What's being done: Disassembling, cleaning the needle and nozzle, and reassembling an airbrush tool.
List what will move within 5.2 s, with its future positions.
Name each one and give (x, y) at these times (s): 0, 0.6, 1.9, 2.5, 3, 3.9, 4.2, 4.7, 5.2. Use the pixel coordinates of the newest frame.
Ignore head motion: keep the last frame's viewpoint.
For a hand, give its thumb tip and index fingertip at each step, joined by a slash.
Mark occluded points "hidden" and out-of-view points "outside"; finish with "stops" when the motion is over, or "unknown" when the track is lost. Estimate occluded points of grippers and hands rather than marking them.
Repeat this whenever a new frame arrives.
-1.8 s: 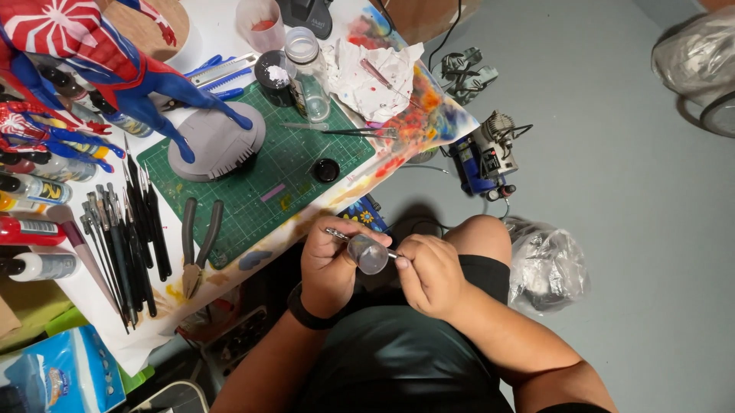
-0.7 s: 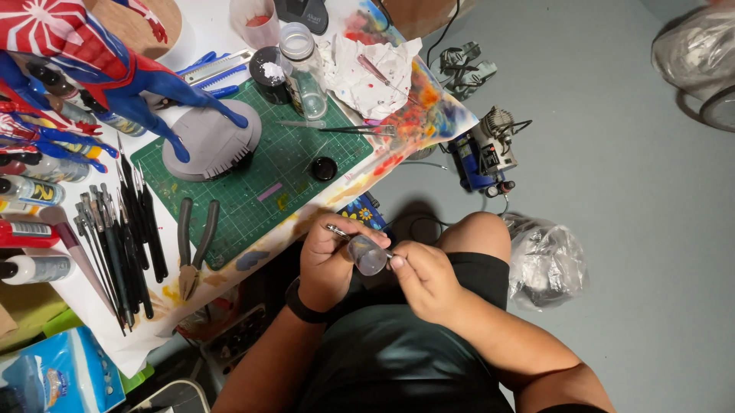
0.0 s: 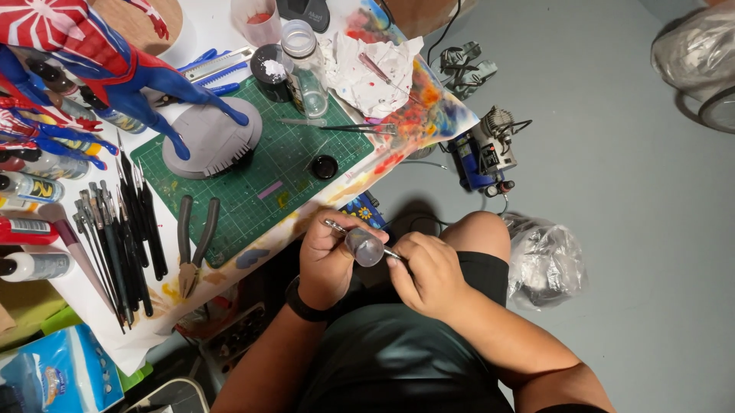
right hand: (390, 259)/(390, 257) (394, 251)/(392, 258) (401, 246)/(396, 266) (396, 247)/(394, 252) (402, 241)/(396, 254) (392, 256)/(395, 258) (396, 251)/(398, 265) (401, 246)/(395, 254) (395, 253)/(395, 257)

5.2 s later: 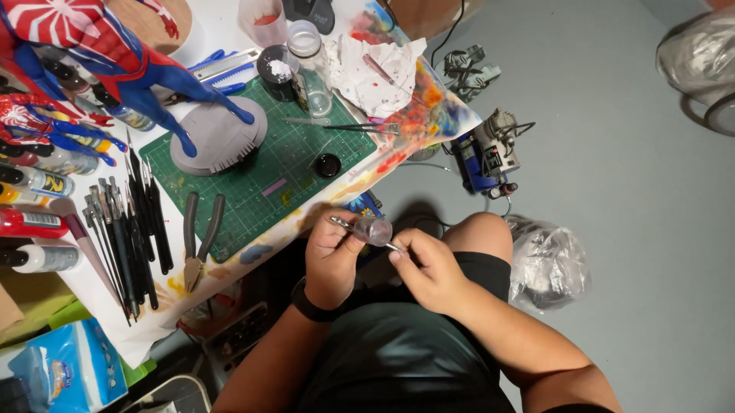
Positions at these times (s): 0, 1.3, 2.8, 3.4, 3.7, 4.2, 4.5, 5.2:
metal airbrush with clear paint cup: (367, 231) (366, 230) (391, 249) (416, 275) stops
left hand: (365, 232)/(359, 223) (364, 231)/(359, 221) (379, 247)/(373, 237) (412, 275)/(401, 271) stops
right hand: (394, 254)/(394, 258) (397, 250)/(396, 259) (426, 272)/(424, 260) (428, 298)/(428, 267) (423, 294)/(425, 268) (420, 298)/(421, 273) (423, 299)/(429, 268) (425, 293)/(428, 270)

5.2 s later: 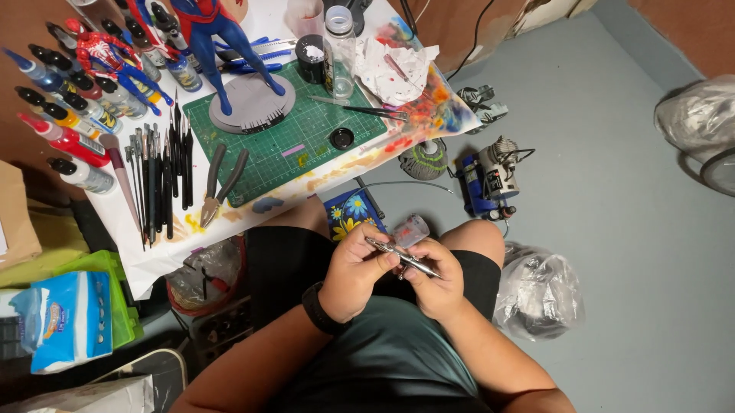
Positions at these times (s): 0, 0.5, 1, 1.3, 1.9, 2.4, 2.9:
metal airbrush with clear paint cup: (402, 251) (401, 251) (399, 250) (398, 249) (395, 250) (399, 246) (390, 237)
right hand: (406, 271)/(412, 250) (405, 268)/(413, 249) (401, 269)/(411, 247) (400, 270)/(407, 249) (401, 279)/(405, 243) (405, 254)/(400, 250) (397, 248)/(399, 246)

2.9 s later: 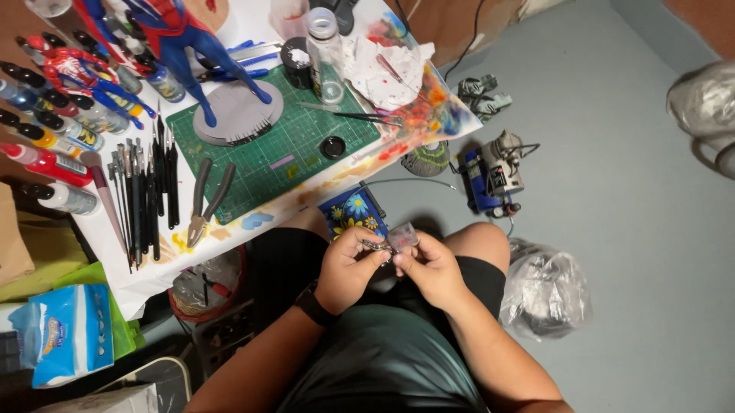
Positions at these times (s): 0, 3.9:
thin air hose: (411, 180) (407, 234)
left hand: (391, 257)/(386, 244) (265, 343)/(273, 319)
right hand: (395, 256)/(396, 254) (442, 221)/(440, 221)

